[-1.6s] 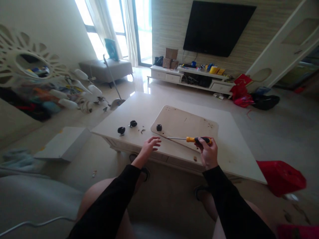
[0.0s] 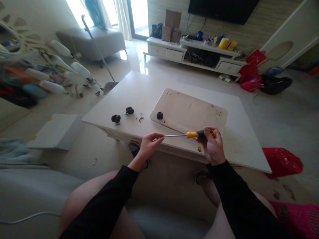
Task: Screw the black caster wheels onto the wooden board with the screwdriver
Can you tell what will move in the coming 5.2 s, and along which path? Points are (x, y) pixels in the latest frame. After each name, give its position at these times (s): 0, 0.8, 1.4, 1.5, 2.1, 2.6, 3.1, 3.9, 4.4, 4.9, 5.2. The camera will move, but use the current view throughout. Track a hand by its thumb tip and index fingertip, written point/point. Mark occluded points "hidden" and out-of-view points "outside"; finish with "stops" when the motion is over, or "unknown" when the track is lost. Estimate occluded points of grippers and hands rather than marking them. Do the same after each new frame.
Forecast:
yellow and black screwdriver: (191, 135) (230, 130) (228, 134) (227, 133) (231, 130) (228, 132) stops
left hand: (165, 138)/(164, 137) (167, 144)/(164, 139) (166, 144)/(165, 140) (166, 144)/(164, 140) (166, 144)/(165, 141) (166, 144)/(165, 141) stops
right hand: (206, 127)/(207, 129) (236, 126)/(244, 125) (231, 131)/(237, 130) (230, 130)/(237, 129) (235, 128)/(243, 127) (230, 129)/(236, 128) (229, 129)/(235, 128) (232, 127)/(231, 118) (230, 124)/(235, 123) (240, 126)/(234, 117) (238, 125)/(232, 119)

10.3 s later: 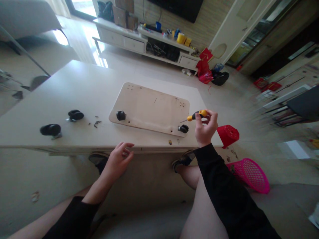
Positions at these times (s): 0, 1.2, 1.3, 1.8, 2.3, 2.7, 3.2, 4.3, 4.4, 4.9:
yellow and black screwdriver: (191, 118) (187, 123) (186, 123) (186, 124) (191, 118) (190, 116) (184, 114) (186, 117) stops
small metal screw: hidden hidden hidden (102, 129) (116, 120) (141, 116) (150, 122) (157, 122) stops
left hand: (133, 152)/(134, 148) (96, 129)/(95, 128) (96, 129)/(96, 128) (101, 131)/(103, 130) (120, 121)/(117, 122) (144, 117)/(138, 116) (151, 122)/(145, 118) (158, 123)/(153, 118) stops
right hand: (196, 114)/(203, 110) (194, 119)/(201, 115) (193, 119)/(201, 115) (193, 118)/(200, 115) (202, 110)/(206, 110) (205, 110)/(208, 110) (203, 107)/(203, 111) (207, 109)/(204, 113) (207, 109)/(204, 113) (204, 109)/(203, 114)

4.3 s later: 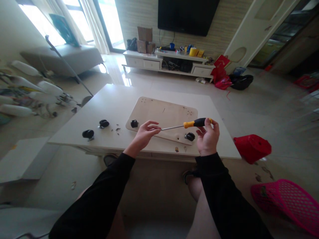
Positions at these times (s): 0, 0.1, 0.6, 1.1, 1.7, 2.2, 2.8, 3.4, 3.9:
yellow and black screwdriver: (188, 124) (188, 124) (188, 125) (186, 124) (185, 124) (196, 127) (194, 128) stops
small metal screw: (160, 129) (161, 130) (161, 130) (158, 129) (159, 127) (176, 133) (182, 134) (183, 135) hidden
right hand: (207, 117)/(208, 121) (207, 117)/(208, 121) (205, 117)/(207, 121) (202, 118)/(205, 122) (202, 118)/(205, 122) (210, 121)/(217, 118) (200, 124)/(206, 119) stops

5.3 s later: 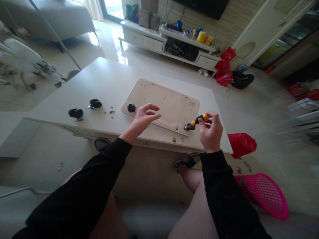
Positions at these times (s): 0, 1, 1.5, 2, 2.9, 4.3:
left hand: (161, 116)/(159, 111) (166, 125)/(167, 124) (170, 179)/(173, 177) (168, 182)/(173, 178) (167, 179)/(169, 176) (167, 178)/(170, 175)
right hand: (200, 119)/(203, 114) (199, 117)/(204, 120) (201, 120)/(201, 120) stops

